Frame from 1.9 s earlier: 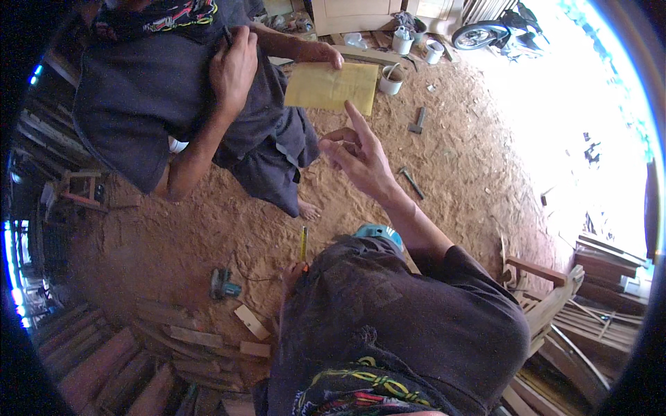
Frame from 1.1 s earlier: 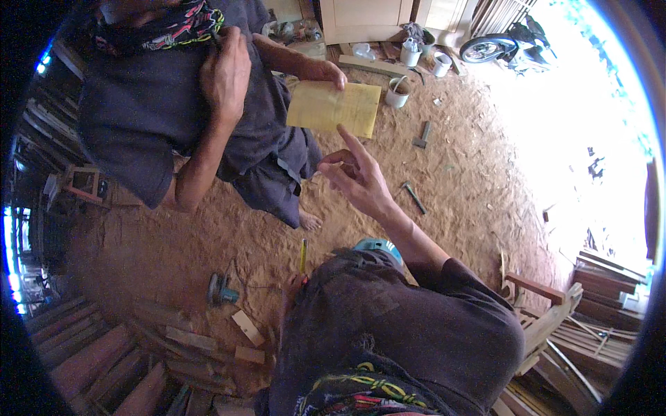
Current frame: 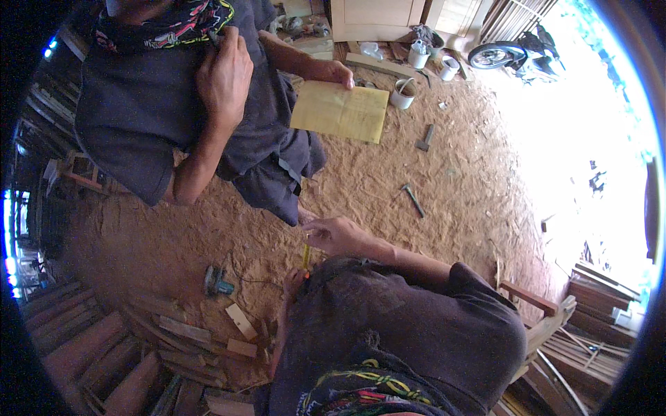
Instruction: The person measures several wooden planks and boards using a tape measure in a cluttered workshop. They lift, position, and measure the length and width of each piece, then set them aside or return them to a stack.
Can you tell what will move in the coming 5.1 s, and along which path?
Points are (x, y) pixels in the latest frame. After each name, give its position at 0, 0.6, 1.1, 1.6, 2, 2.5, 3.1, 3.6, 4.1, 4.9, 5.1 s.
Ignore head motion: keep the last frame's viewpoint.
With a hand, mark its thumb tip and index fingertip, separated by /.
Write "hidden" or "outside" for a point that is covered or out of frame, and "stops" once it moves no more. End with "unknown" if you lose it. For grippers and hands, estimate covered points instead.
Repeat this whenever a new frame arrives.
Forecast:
orange and black tape measure with yellow blade: (306, 275) (305, 270) (309, 270) (309, 272) (331, 259) (379, 248) (390, 253) (378, 247) (373, 252) stops
left hand: (202, 59)/(207, 50) (213, 49)/(216, 41) (308, 254)/(309, 246) (280, 202)/(288, 192) (217, 49)/(228, 35) (204, 71)/(203, 58) (188, 79)/(183, 72) (357, 225)/(355, 220) (370, 256)/(368, 255) stops
right hand: (311, 242)/(305, 227) (314, 243)/(312, 221) (317, 230)/(323, 233) (316, 243)/(320, 240) (325, 215)/(329, 217) (366, 210)/(367, 215) (371, 220)/(373, 225) (386, 174)/(384, 182) (386, 157)/(385, 166) (383, 169)/(381, 174) (390, 161)/(386, 160)

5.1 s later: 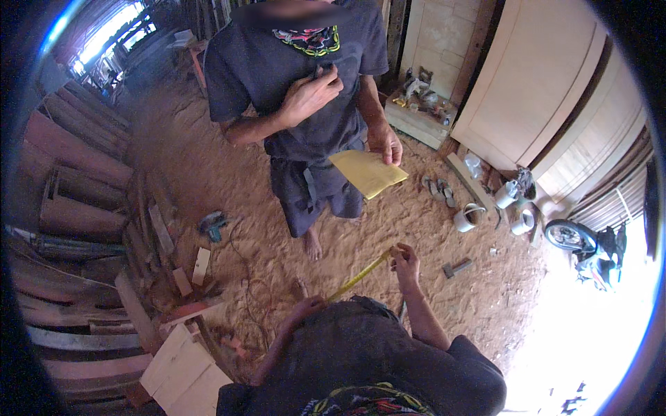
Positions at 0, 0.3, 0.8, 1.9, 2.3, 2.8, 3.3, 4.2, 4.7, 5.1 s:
orange and black tape measure with yellow blade: (326, 302) (329, 305) (329, 309) (315, 370) (319, 375) (329, 406) outside outside outside outside
left hand: (325, 305)/(323, 306) (326, 309)/(325, 309) (327, 314)/(326, 313) (314, 370)/(313, 370) (317, 378)/(323, 377) (315, 399)/(317, 395) outside outside outside outside
right hand: (395, 249)/(394, 247) (389, 256)/(390, 249) (414, 249)/(418, 241) (399, 298)/(406, 288) (347, 344)/(349, 340) (314, 381)/(315, 376) (371, 340)/(370, 334) (166, 338)/(159, 321) (166, 350)/(157, 340) (311, 332)/(315, 321)

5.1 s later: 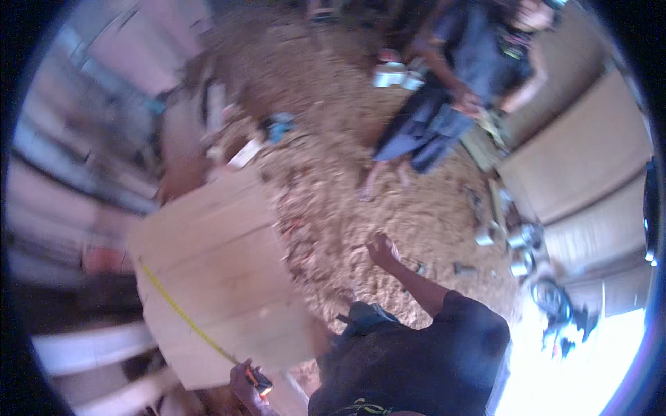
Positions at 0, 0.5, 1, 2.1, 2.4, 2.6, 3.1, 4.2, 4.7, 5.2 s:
orange and black tape measure with yellow blade: (258, 381) (244, 302) (240, 298) (243, 303) (253, 320) (280, 365) (283, 387) (289, 380) stops
left hand: (240, 365)/(245, 364) (235, 281)/(244, 282) (233, 278)/(240, 279) (236, 285)/(242, 286) (243, 302)/(251, 304) (268, 347)/(275, 350) (275, 373)/(278, 373) (277, 365)/(283, 367) stops
right hand: (368, 244)/(374, 235) (410, 310)/(413, 307) (408, 271)/(409, 274) (399, 299)/(400, 299) (399, 292)/(399, 295) (395, 283)/(396, 288) (371, 277)/(368, 270) (384, 272)/(385, 269) stops

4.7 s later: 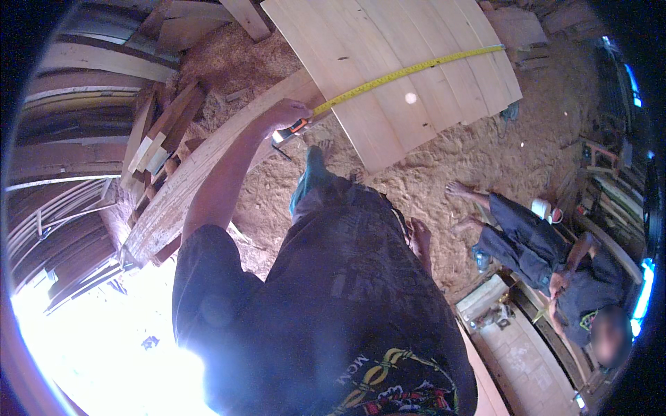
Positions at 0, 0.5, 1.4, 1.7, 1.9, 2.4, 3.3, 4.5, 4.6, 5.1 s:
orange and black tape measure with yellow blade: (290, 130) (289, 128) (276, 120) (269, 122) (265, 127) (271, 131) (279, 125) (281, 124) (281, 123) (283, 115)
left hand: (311, 112)/(308, 122) (312, 112)/(307, 120) (292, 104)/(289, 111) (282, 107)/(277, 116) (276, 114)/(271, 121) (283, 117)/(277, 125) (299, 105)/(294, 109) (298, 106)/(293, 108) (296, 106)/(290, 110) (290, 107)/(287, 107)
right hand: (412, 218)/(410, 218) (407, 221)/(406, 220) (463, 163)/(462, 164) (500, 75)/(500, 76) (483, 35)/(495, 29) (462, 33)/(469, 23) (469, 30)/(480, 24) (468, 30)/(477, 25) (465, 30)/(475, 26) (471, 21)/(484, 21)

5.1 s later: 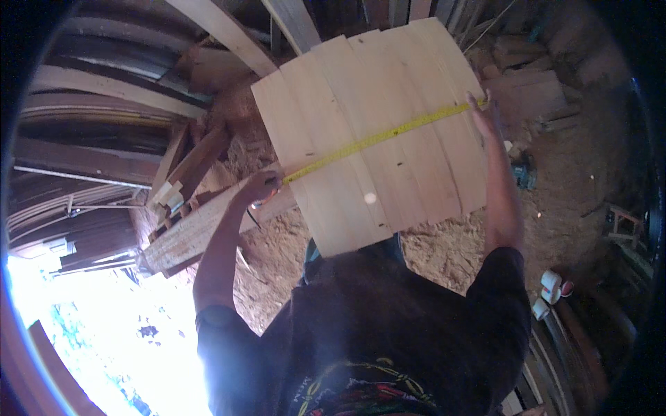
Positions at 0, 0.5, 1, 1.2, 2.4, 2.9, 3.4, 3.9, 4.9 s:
orange and black tape measure with yellow blade: (265, 196) (273, 202) (269, 201) (275, 196) (278, 192) (271, 190) (270, 191) (262, 190) (300, 197)
left hand: (280, 183)/(279, 181) (283, 182)/(286, 174) (279, 183)/(280, 183) (288, 179)/(287, 182) (297, 179)/(291, 180) (291, 176)/(286, 176) (289, 178)/(285, 179) (281, 176)/(277, 179) (322, 178)/(316, 184)
right hand: (469, 94)/(490, 89) (471, 97)/(486, 96) (467, 135)/(488, 129) (454, 189)/(470, 184) (413, 262)/(419, 258) (412, 264)/(416, 262) (409, 271)/(410, 268) (389, 264)/(391, 264) (420, 260)/(419, 259)

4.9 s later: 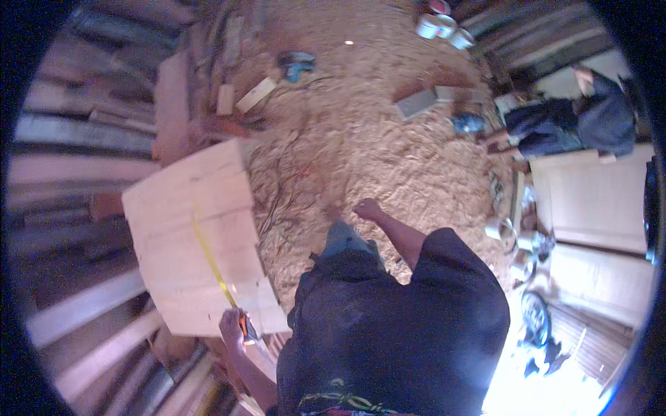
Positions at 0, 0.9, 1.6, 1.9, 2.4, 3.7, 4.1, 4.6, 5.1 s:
orange and black tape measure with yellow blade: (246, 328) (271, 273) (255, 255) (267, 279) (261, 300) (241, 183) (205, 174) (185, 139) (188, 136)
left hand: (234, 308)/(239, 312) (263, 248)/(269, 249) (240, 253)/(243, 249) (236, 291)/(235, 284) (238, 322)/(240, 315) (226, 356)/(226, 348) (254, 325)/(254, 319) (276, 337)/(276, 332) (272, 328)/(273, 323)
right hand: (349, 210)/(352, 208) (365, 199)/(370, 201) (248, 268)/(243, 243) (270, 287)/(255, 264) (267, 306)/(242, 297) (251, 185)/(244, 184) (204, 178)/(204, 177) (188, 146)/(184, 148) (190, 141)/(185, 143)

